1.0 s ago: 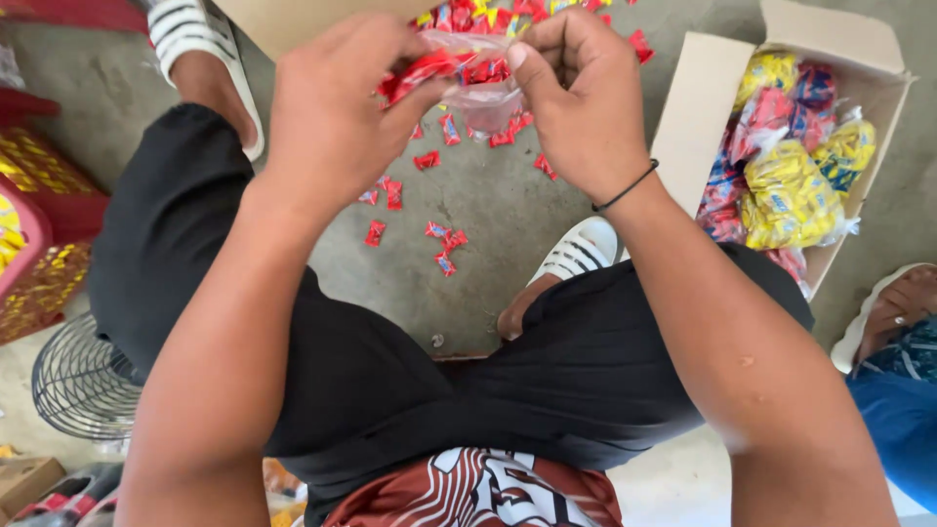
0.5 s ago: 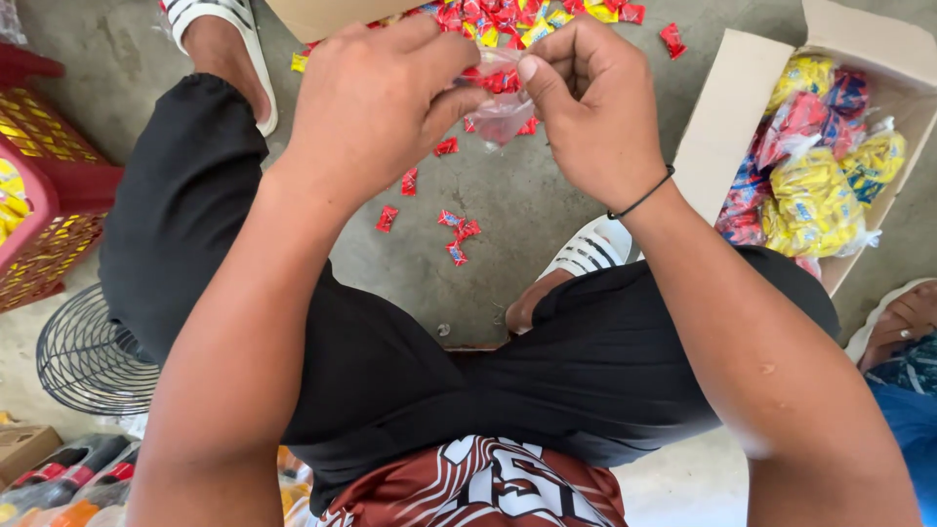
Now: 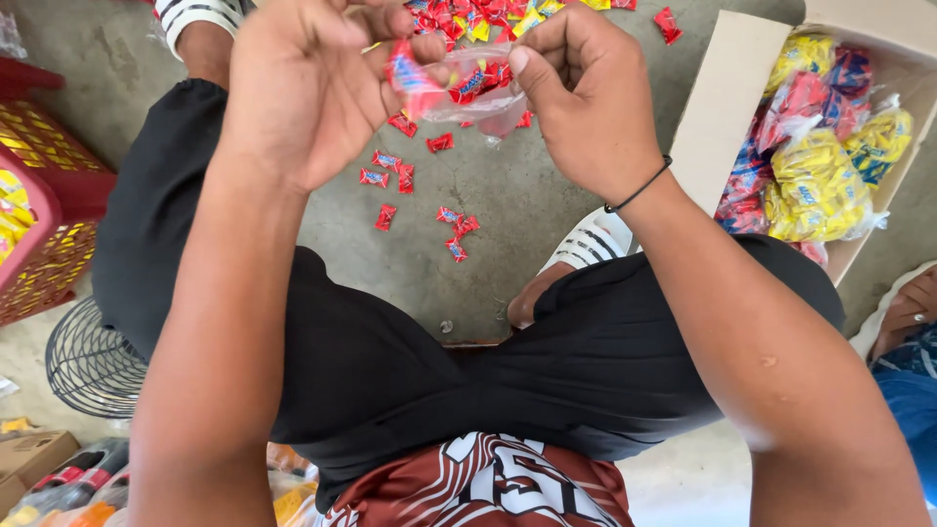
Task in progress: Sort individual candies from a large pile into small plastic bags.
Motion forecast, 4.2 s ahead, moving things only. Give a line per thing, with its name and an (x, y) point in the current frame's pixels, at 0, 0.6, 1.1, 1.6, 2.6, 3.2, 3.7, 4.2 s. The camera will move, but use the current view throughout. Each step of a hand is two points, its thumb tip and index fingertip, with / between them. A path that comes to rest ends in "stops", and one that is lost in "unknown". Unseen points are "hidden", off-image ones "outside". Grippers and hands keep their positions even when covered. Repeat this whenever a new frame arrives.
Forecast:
small clear plastic bag: (480, 88) (473, 96) (544, 34) (544, 32) (516, 16) (512, 79) (489, 72) (516, 85)
handful of red wrapped candies: (425, 79) (483, 81) (538, 21) (520, 16) (538, 16) hidden hidden hidden
handful of red wrapped candies: hidden hidden hidden hidden hidden (430, 64) (407, 61) (444, 62)
left hand: (371, 31)/(387, 5) (442, 59)/(438, 38) (410, 102)/(387, 84) (441, 106)/(426, 91) outside (438, 74)/(482, 8) (429, 60)/(462, 17) (463, 77)/(488, 33)
right hand: (516, 53)/(528, 65) (508, 59)/(515, 65) (639, 26)/(637, 30) (612, 4)/(618, 10) outside/(575, 8) (538, 31)/(535, 41) (528, 33)/(528, 46) (549, 37)/(546, 47)

